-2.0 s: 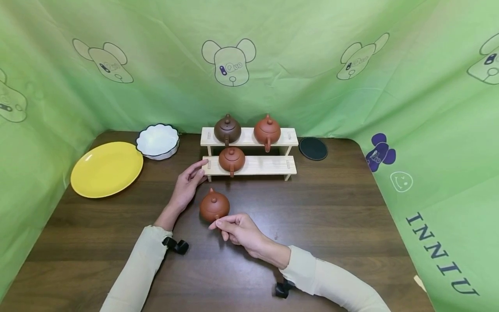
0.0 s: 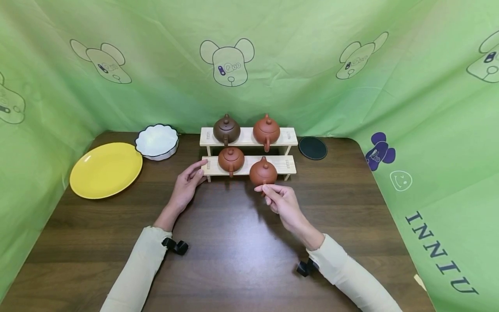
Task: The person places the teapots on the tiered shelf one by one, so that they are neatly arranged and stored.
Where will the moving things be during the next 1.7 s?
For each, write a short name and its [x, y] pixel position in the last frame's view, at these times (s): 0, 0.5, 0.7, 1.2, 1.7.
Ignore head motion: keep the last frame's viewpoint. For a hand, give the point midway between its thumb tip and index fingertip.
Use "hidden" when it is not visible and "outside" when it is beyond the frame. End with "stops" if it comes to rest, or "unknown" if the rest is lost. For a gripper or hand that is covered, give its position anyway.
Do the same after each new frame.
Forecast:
reddish-brown clay teapot: [263, 173] [268, 167] [269, 163] [270, 159] [271, 159]
right hand: [262, 189] [267, 182] [269, 178] [271, 172] [272, 172]

